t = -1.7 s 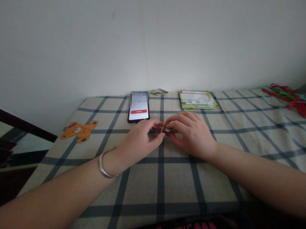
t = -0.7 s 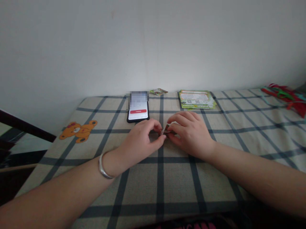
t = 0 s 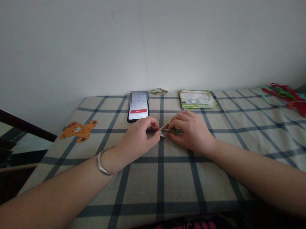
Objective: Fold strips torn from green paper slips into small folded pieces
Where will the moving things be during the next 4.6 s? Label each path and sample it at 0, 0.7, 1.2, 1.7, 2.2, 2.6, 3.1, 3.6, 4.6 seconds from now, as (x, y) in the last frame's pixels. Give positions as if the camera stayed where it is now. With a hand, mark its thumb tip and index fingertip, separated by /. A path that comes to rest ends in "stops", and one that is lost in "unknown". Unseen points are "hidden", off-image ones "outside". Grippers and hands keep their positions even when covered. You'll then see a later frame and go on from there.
small folded paper piece: (167, 130) (165, 131) (164, 131) (165, 132) (166, 132) (166, 131) (165, 133) (163, 135) (162, 136)
left hand: (158, 132)/(158, 129) (160, 136)/(160, 131) (159, 135)/(159, 133) (160, 134)/(161, 135) (160, 134)/(159, 135) (160, 136)/(158, 136) (157, 133)/(156, 133) (162, 137)/(156, 136) (161, 136)/(154, 134)
right hand: (170, 133)/(170, 130) (170, 131)/(170, 131) (168, 133)/(167, 133) (169, 133)/(169, 132) (172, 135)/(170, 132) (172, 134)/(173, 133) (171, 136)/(173, 135) (167, 139)/(171, 138) (165, 137)/(173, 136)

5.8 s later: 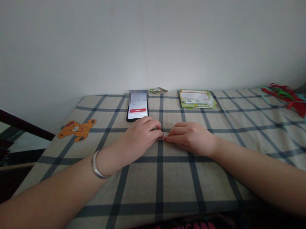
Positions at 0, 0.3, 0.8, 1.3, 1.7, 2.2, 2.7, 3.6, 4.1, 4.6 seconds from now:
small folded paper piece: (164, 135) (163, 136) (161, 136) (161, 136) (163, 135) (164, 135) (165, 136) (163, 134) (163, 130) (164, 129)
left hand: (159, 136)/(159, 137) (155, 140)/(156, 140) (147, 141)/(153, 140) unknown

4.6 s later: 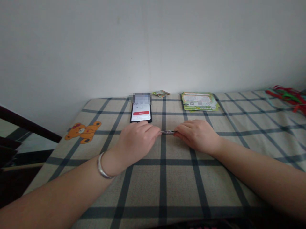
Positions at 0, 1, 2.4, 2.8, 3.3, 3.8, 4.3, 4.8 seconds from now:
small folded paper piece: (168, 132) (168, 129) (166, 94) stops
left hand: (158, 133)/(156, 134) (156, 133)/(150, 136) (154, 133)/(149, 136) (153, 132)/(148, 135) (153, 132)/(149, 135) (154, 133)/(150, 136) stops
right hand: (174, 134)/(179, 135) (179, 129)/(173, 125) (179, 95)/(179, 97) (176, 92)/(175, 94) (181, 93)/(181, 93) (191, 108)/(192, 103) (195, 103)/(195, 102) (195, 104)/(194, 102)

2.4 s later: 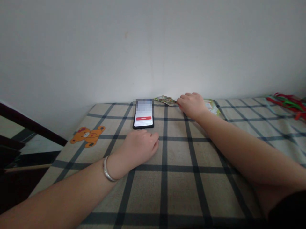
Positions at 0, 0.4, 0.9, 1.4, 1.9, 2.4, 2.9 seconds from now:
green printed paper slip: (208, 106) (208, 106) (208, 106) (208, 106) (199, 105) stops
right hand: (180, 104)/(180, 106) (177, 100)/(176, 102) (183, 101)/(182, 101) (192, 116)/(193, 111) (196, 111)/(196, 110) (195, 112)/(194, 110) (196, 111)/(198, 112)

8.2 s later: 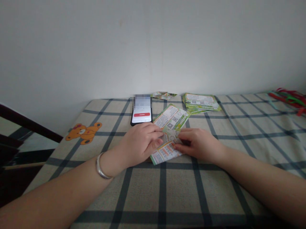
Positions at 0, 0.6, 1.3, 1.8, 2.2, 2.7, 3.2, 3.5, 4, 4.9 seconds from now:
green printed paper slip: (167, 146) (168, 142) stops
left hand: (163, 141)/(165, 136) (160, 141)/(164, 137) (160, 141)/(159, 132) (159, 140)/(154, 133) (159, 140)/(154, 134) (159, 140)/(155, 134) (159, 141)/(155, 133) (160, 140)/(156, 132) (160, 141)/(156, 136) (157, 134)/(159, 130)
right hand: (175, 146)/(184, 148) (176, 137)/(186, 141) (175, 133)/(182, 134) (176, 133)/(177, 130) (174, 137)/(175, 129) (172, 136)/(172, 130) (172, 136)/(173, 130) (172, 136)/(173, 131) (172, 136)/(171, 129) (175, 134)/(174, 128)

